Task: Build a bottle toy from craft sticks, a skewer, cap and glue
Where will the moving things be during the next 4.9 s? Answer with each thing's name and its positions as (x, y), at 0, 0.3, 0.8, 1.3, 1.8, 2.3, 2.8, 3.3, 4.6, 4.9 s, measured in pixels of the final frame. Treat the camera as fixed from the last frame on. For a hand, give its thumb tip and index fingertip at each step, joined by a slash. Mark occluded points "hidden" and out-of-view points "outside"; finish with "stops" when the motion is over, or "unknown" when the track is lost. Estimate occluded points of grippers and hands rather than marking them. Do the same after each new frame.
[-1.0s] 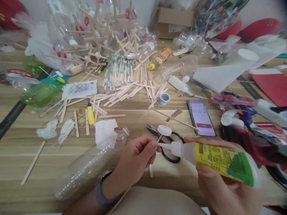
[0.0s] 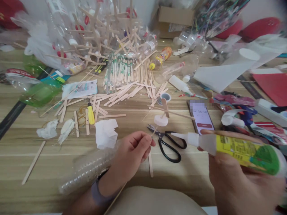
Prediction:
glue bottle with yellow-green label: (234, 150) (204, 148) (182, 129) (176, 125) stops
skewer with white cap and craft-stick cross: (156, 128) (153, 132) (149, 132) (150, 133) (152, 135) (153, 136) (154, 131) stops
left hand: (152, 134)/(153, 148) (152, 133)/(152, 146) (149, 130)/(149, 140) (149, 131)/(148, 141) (152, 135)/(148, 148) (151, 136)/(149, 147) (152, 134)/(151, 143) (152, 134)/(149, 146) (153, 136)/(151, 145) (151, 135)/(151, 144)
right hand: (206, 144)/(213, 133) (204, 149)/(211, 147) (173, 133)/(179, 124) (175, 131)/(183, 121) (160, 137)/(151, 136) (164, 135)/(159, 136) (163, 140)/(158, 138) (158, 140)/(150, 140) (165, 140)/(157, 142) (159, 143)/(150, 144)

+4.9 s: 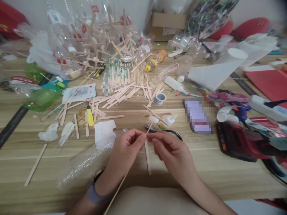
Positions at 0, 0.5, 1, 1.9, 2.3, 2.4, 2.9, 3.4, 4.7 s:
glue bottle with yellow-green label: (167, 122) (167, 122) (167, 122) (173, 122) (178, 143) (182, 144) (194, 153) (182, 156) (178, 156)
skewer with white cap and craft-stick cross: (149, 129) (150, 127) (150, 127) (148, 124) (148, 125) (148, 125) (153, 130) (154, 131) (156, 133)
left hand: (146, 133)/(146, 142) (146, 139)/(149, 139) (148, 138)/(146, 139) (148, 133)/(144, 132) (149, 134)/(144, 133) (149, 134)/(145, 134) (152, 140)/(149, 139) (152, 140)/(149, 140) (152, 144)/(151, 142)
right hand: (154, 139)/(145, 141) (150, 138)/(148, 136) (148, 139)/(146, 137) (167, 123)/(172, 118) (177, 148)/(183, 140) (181, 146)/(188, 140) (200, 168)/(203, 143) (168, 160)/(177, 141) (166, 161)/(179, 145)

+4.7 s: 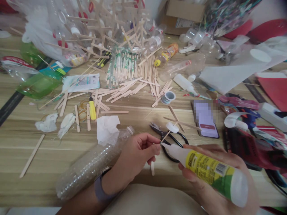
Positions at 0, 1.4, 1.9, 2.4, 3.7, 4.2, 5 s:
glue bottle with yellow-green label: (207, 170) (205, 167) (212, 172) (208, 167) hidden (222, 161) (215, 151)
skewer with white cap and craft-stick cross: (167, 135) (167, 136) (167, 137) (166, 137) (165, 134) (164, 135) (159, 133)
left hand: (162, 147)/(160, 144) (161, 148)/(159, 146) (161, 148)/(160, 147) (160, 148)/(159, 146) (161, 142)/(159, 144) (160, 142)/(160, 143) (157, 139)/(158, 141)
right hand: (181, 168)/(198, 153) (181, 165)/(201, 158) (180, 163)/(201, 160) (182, 165)/(200, 155) unknown

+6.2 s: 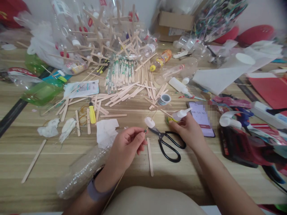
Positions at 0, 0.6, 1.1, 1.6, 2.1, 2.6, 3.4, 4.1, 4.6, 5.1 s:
skewer with white cap and craft-stick cross: (147, 129) (149, 132) (152, 135) (153, 134) (154, 134) (155, 135) (156, 138) (167, 128) (164, 109) (171, 116)
left hand: (147, 132)/(147, 135) (148, 134)/(148, 134) (149, 138)/(151, 136) (151, 139)/(152, 137) (152, 137)/(153, 141) (154, 137)/(147, 138) (155, 137)/(147, 141) (128, 133)/(130, 126) (97, 144)/(83, 130) (129, 133)/(137, 126)
right hand: (169, 120)/(175, 118) (166, 139)/(164, 139) (153, 134)/(153, 137) (152, 134)/(155, 138) (153, 135)/(151, 133) (153, 136)/(150, 136) (155, 138)/(152, 141) (168, 128)/(164, 127) (164, 109)/(162, 110) (170, 117)/(167, 116)

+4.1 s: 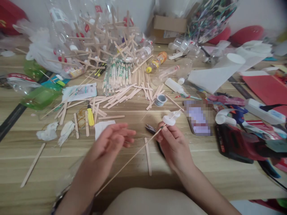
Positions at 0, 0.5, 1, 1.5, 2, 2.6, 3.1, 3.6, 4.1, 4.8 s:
skewer with white cap and craft-stick cross: (162, 127) (158, 108) (164, 115) (168, 120) (178, 116) (203, 73) (172, 106) (153, 126) (147, 129) (145, 128)
clear ribbed plastic bottle: (80, 168) (80, 168) (80, 168) (82, 172) (79, 165) (75, 164) (86, 149) (93, 161) stops
left hand: (124, 133)/(126, 127) (94, 144)/(80, 132) (125, 133)/(133, 125) (126, 134)/(123, 120) (111, 140)/(114, 121) (109, 140)/(112, 119) (115, 136)/(118, 118) (141, 156)/(144, 135) (139, 148)/(143, 134) (138, 147)/(141, 134)
right hand: (162, 127)/(160, 127) (158, 108)/(157, 110) (163, 116)/(161, 115) (163, 118)/(162, 119) (166, 115)/(163, 116) (187, 82)/(185, 79) (169, 105)/(171, 112) (151, 127)/(151, 130) (149, 129)/(146, 132) (151, 131)/(145, 130)

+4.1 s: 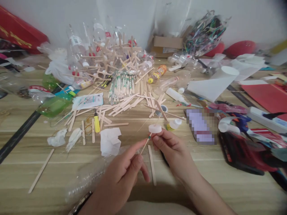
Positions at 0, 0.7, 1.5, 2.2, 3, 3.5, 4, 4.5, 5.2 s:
skewer with white cap and craft-stick cross: (151, 136) (149, 135) (148, 137) (156, 136) (149, 129) (157, 138) (166, 146) (183, 144) (191, 125)
clear ribbed plastic bottle: (98, 172) (98, 172) (98, 172) (98, 172) (98, 172) (98, 172) (111, 165) (104, 164) (105, 162)
left hand: (143, 153)/(147, 141) (142, 152)/(144, 140) (142, 152)/(144, 142) (147, 157)/(150, 149) (143, 148)/(146, 143) (147, 157)/(146, 143) (98, 157)/(97, 183) (82, 150)/(84, 160) (87, 148)/(88, 170)
right hand: (152, 135)/(149, 138) (154, 137)/(148, 136) (163, 135)/(154, 145) (156, 139)/(151, 148) (160, 135)/(158, 135) (161, 135)/(154, 139) (168, 141)/(164, 143) (186, 138)/(178, 139) (194, 118)/(188, 122)

